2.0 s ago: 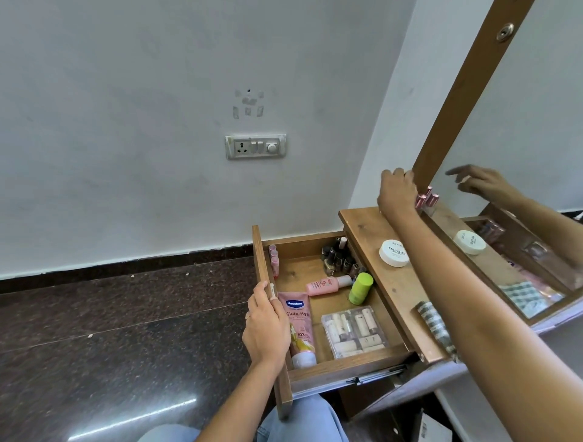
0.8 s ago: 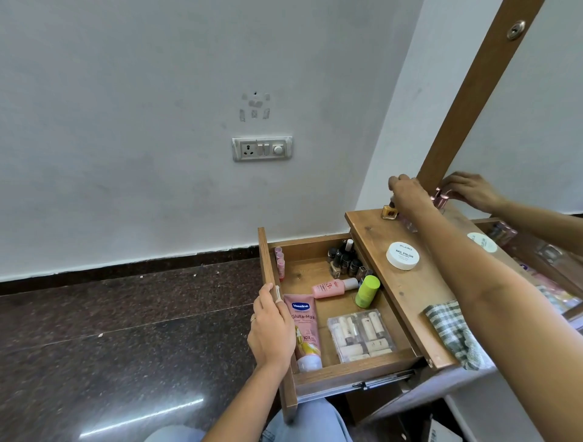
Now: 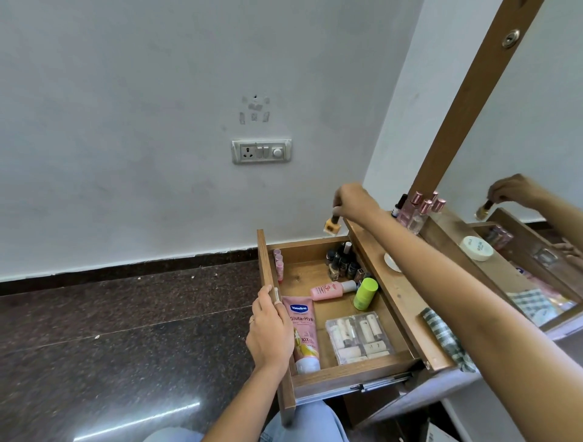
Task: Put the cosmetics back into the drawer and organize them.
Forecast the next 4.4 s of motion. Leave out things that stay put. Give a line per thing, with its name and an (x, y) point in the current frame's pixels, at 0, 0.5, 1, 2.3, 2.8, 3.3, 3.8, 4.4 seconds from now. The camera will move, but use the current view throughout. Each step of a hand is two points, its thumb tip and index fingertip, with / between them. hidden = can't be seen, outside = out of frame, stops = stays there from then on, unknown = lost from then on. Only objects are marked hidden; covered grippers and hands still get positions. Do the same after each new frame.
yellow nail polish bottle: (332, 224) (319, 260) stops
pale lavender nail polish bottle: (398, 207) (398, 207) (398, 207) hidden hidden (362, 213) (325, 266) (327, 274)
right hand: (335, 216)/(335, 214) (320, 248)/(322, 243) (330, 245)/(330, 241) (402, 201)/(402, 197) (405, 203)/(404, 195) (376, 194)/(369, 195) (331, 249)/(329, 246) (332, 262)/(334, 256)

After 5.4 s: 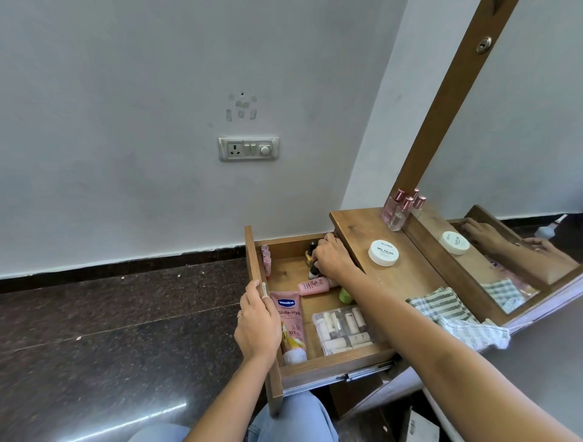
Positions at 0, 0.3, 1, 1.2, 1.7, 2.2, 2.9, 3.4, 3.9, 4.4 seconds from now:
pale lavender nail polish bottle: (314, 271) (317, 268) (319, 283) (327, 289) (333, 292) (334, 290) (334, 290) (334, 290) (334, 290) hidden
clear perfume bottle with rose cap: (401, 214) (401, 214) (401, 214) (401, 214) (401, 214) (401, 214) (399, 219) (400, 224) (355, 235) (330, 299)
right hand: (317, 259)/(316, 254) (323, 253)/(317, 250) (324, 263)/(321, 264) (333, 273)/(329, 271) (335, 276)/(329, 274) (344, 254)/(335, 247) (409, 211)/(407, 203) (402, 221)/(403, 216) (352, 225)/(359, 217) (326, 289)/(321, 277)

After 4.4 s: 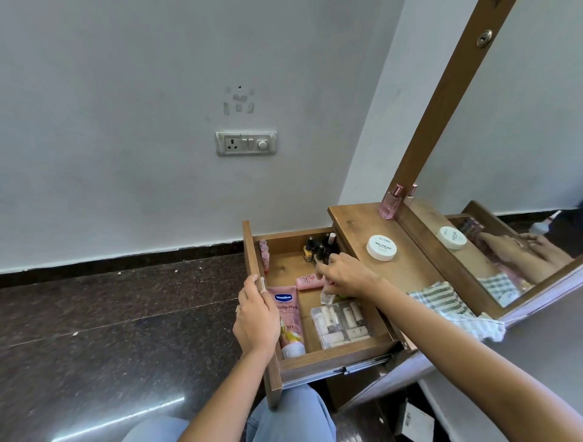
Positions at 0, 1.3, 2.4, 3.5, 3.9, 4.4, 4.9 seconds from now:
clear perfume bottle with rose cap: (328, 293) (339, 290) stops
pink perfume bottle with rose cap: (391, 202) (388, 207) (386, 212) (314, 295) (319, 294) (328, 297) (328, 297)
round white jar: (381, 247) (381, 247) (381, 247) (381, 247) (381, 247) (379, 250) (338, 230)
right hand: (324, 284)/(319, 271) (392, 193)/(398, 185) (392, 202)/(398, 195) (316, 291)/(313, 277) (327, 292)/(316, 274) (367, 237)/(380, 223) (334, 243)/(335, 217)

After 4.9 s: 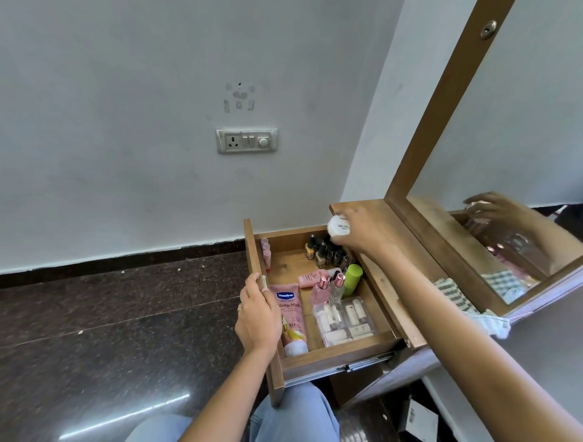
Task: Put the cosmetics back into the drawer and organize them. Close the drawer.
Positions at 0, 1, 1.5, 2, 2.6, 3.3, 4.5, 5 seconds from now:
round white jar: (339, 227) (284, 259) (311, 277) (311, 277) (311, 277) (311, 277) hidden hidden
wooden drawer: (317, 302) (317, 302) (317, 302) (316, 306) (324, 304) (333, 302) (354, 277) (361, 279)
left hand: (265, 288)/(255, 275) (264, 288)/(254, 274) (265, 288)/(256, 274) (253, 302)/(265, 308) (276, 288)/(279, 302) (299, 284)/(301, 298) (370, 268)/(363, 280) (364, 268)/(374, 278)
right hand: (336, 240)/(337, 214) (285, 264)/(286, 244) (334, 280)/(334, 268) (402, 305)/(397, 294) (401, 305)/(393, 295) (402, 303)/(393, 294) stops

